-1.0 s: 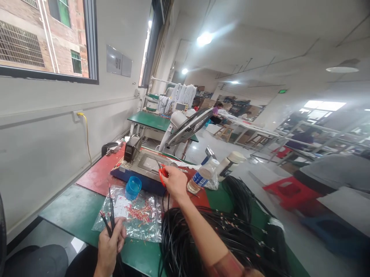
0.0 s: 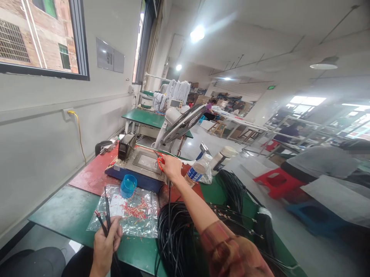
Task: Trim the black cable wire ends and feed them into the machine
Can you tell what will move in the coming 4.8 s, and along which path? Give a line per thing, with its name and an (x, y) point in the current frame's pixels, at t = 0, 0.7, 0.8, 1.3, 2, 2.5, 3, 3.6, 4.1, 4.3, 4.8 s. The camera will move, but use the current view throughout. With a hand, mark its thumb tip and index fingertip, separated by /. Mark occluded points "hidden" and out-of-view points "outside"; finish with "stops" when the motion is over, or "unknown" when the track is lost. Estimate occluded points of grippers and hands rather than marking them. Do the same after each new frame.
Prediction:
red-handled scissors: (160, 162) (159, 162) (159, 162) (159, 163) (217, 186) (215, 212) (144, 221) (151, 216) (145, 228) (145, 227) (143, 225)
bunch of black cables: (106, 226) (107, 226) (107, 226) (107, 226) (106, 224) (108, 233) (115, 246) (121, 233) (111, 230) (111, 229) (111, 225)
single black cable: (170, 194) (170, 194) (170, 194) (169, 195) (195, 196) hidden hidden hidden hidden hidden hidden
left hand: (118, 220)/(120, 220) (118, 221)/(120, 221) (117, 221)/(119, 221) (118, 221)/(120, 221) (112, 218)/(119, 213) (122, 223)/(124, 220) (135, 237)/(134, 253) (138, 224)/(137, 235) (129, 216)/(127, 223) (130, 216)/(127, 222) (132, 214)/(127, 218)
right hand: (163, 162)/(163, 163) (162, 163)/(162, 163) (162, 163)/(162, 163) (162, 163)/(162, 165) (206, 181)/(204, 183) (205, 204)/(202, 208) (135, 231)/(129, 231) (142, 216)/(141, 220) (136, 236)/(150, 230) (136, 233)/(152, 229) (134, 232)/(151, 229)

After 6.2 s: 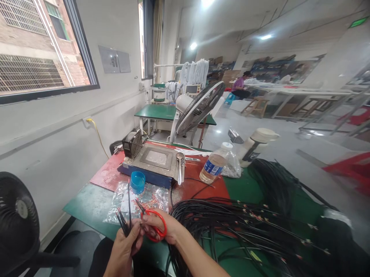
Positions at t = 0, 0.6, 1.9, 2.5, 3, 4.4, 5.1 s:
left hand: (140, 222)/(143, 232) (141, 222)/(142, 231) (139, 220)/(140, 219) (140, 220)/(141, 226) (142, 222)/(142, 229) (141, 221)/(142, 225) (141, 222)/(142, 224)
right hand: (143, 216)/(146, 229) (143, 214)/(146, 230) (140, 216)/(146, 227) (143, 211)/(147, 224) (141, 213)/(147, 225) (142, 214)/(148, 219) (142, 214)/(148, 220)

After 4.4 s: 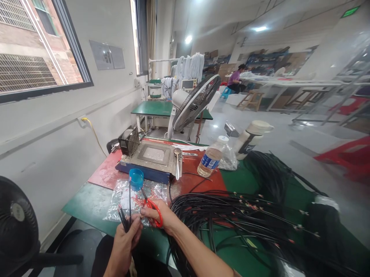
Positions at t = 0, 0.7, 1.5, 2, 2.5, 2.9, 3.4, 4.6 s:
red-handled scissors: (151, 209) (151, 209) (150, 211) (149, 211) (133, 236) (133, 241) (153, 174) (143, 177)
bunch of black cables: (126, 222) (127, 224) (123, 224) (123, 223) (118, 227) (114, 230) (111, 219) (115, 211)
single black cable: hidden hidden hidden hidden (127, 230) (127, 237) (150, 213) (140, 206)
right hand: (141, 210)/(147, 216) (141, 210)/(147, 216) (136, 219)/(139, 214) (137, 214)/(140, 214) (131, 236)/(128, 235) (133, 241)/(128, 236) (143, 174)/(146, 176) (142, 175)/(142, 179)

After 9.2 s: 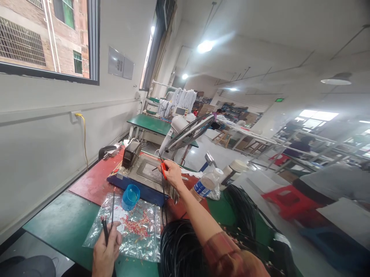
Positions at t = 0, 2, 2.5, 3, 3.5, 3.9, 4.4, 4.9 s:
red-handled scissors: (163, 167) (171, 184) (145, 204) (143, 203) (228, 224) (202, 235) (139, 240) (145, 237)
bunch of black cables: (108, 232) (106, 233) (106, 236) (104, 236) (105, 242) (107, 248) (109, 256) (115, 257)
single black cable: (164, 200) (162, 222) (132, 237) (128, 235) (203, 211) hidden hidden hidden
right hand: (160, 166)/(165, 171) (161, 181)/(160, 182) (144, 199)/(145, 206) (144, 200)/(146, 208) (234, 226)/(229, 225) (203, 233)/(203, 237) (127, 255)/(122, 245) (135, 241)/(135, 244)

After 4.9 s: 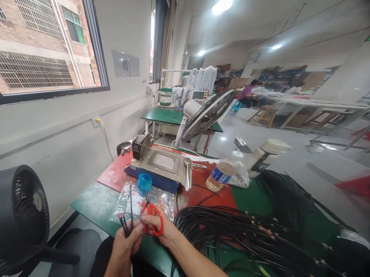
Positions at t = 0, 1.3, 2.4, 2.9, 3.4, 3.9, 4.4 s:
red-handled scissors: (152, 215) (141, 224) (147, 217) (147, 220) (146, 223) (145, 225) (151, 215)
bunch of black cables: (127, 228) (110, 230) (118, 231) (114, 227) (112, 225) (114, 221) (121, 226)
left hand: (143, 223)/(143, 226) (126, 220)/(128, 219) (136, 222)/(137, 221) (129, 217)/(131, 217) (128, 214)/(127, 213) (131, 213)/(130, 213) (135, 219)/(137, 217)
right hand: (141, 217)/(144, 221) (141, 222)/(141, 219) (138, 226)/(137, 221) (137, 225)/(139, 224) unknown

